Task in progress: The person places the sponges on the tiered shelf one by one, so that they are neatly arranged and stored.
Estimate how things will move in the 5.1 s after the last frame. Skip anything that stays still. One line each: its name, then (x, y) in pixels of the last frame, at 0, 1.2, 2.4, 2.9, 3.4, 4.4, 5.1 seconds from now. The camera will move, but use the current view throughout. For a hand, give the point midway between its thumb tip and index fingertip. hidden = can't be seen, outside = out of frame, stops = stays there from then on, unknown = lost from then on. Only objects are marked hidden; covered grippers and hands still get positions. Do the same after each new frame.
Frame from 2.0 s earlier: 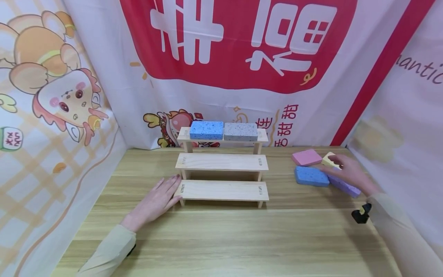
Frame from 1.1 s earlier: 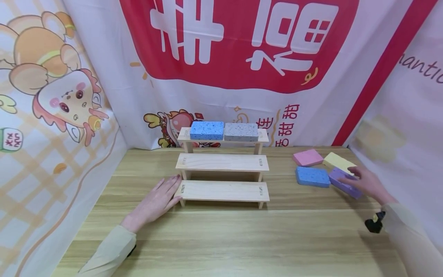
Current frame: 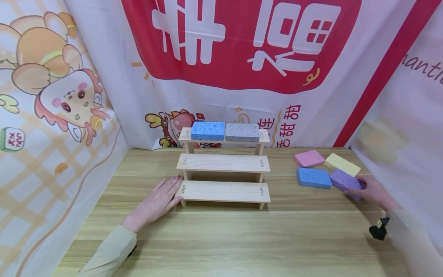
purple sponge: (347, 183) (348, 178) (323, 166) (313, 165) (303, 165) (278, 165) (255, 163)
right hand: (345, 186) (350, 180) (324, 168) (314, 166) (303, 166) (279, 165) (256, 163)

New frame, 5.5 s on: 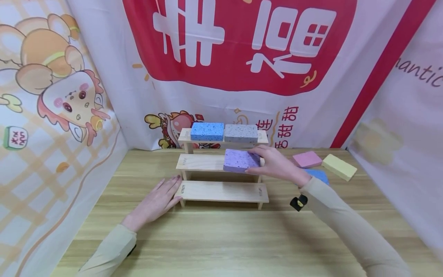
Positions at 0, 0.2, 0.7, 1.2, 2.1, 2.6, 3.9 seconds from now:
purple sponge: (242, 161) (238, 161) (226, 161) (218, 160) (207, 159) stops
right hand: (243, 161) (238, 161) (228, 161) (219, 160) (208, 159) (207, 158) (217, 159)

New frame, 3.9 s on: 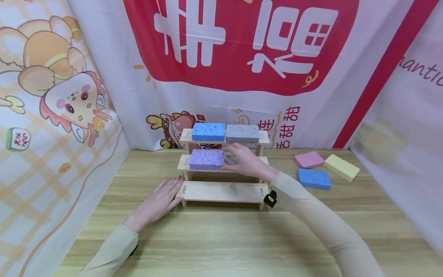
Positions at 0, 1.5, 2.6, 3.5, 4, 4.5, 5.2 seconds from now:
right hand: (218, 159) (279, 163) (307, 172) (310, 176) stops

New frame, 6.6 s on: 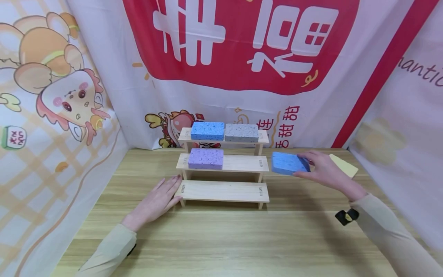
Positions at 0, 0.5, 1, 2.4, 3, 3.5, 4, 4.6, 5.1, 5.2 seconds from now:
blue sponge: (290, 164) (280, 163) (267, 163) (244, 160) stops
right hand: (291, 164) (280, 163) (267, 163) (245, 161) (242, 160) (242, 160) (242, 161) (246, 159) (267, 154) (271, 154)

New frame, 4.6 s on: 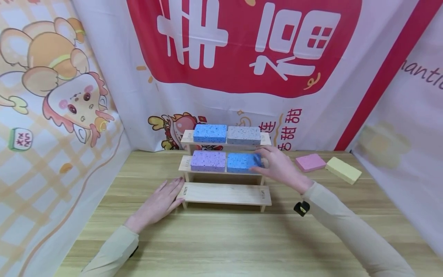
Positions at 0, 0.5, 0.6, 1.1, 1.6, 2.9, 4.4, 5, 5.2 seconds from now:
right hand: (249, 161) (269, 157) (274, 156) (292, 155) (310, 157) (343, 170) (344, 180) (346, 181) (348, 183)

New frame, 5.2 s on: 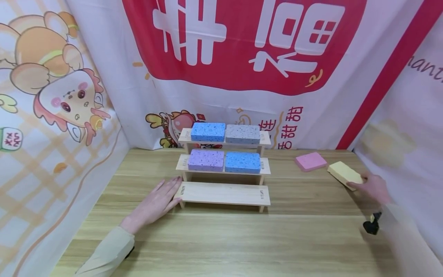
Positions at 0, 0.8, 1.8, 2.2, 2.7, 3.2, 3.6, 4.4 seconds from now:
yellow sponge: (345, 175) (342, 178) (318, 179) (308, 181) (295, 185) (285, 191) (286, 194) (267, 198)
right hand: (349, 184) (346, 187) (324, 185) (314, 186) (303, 189) (295, 193) (295, 195) (276, 197)

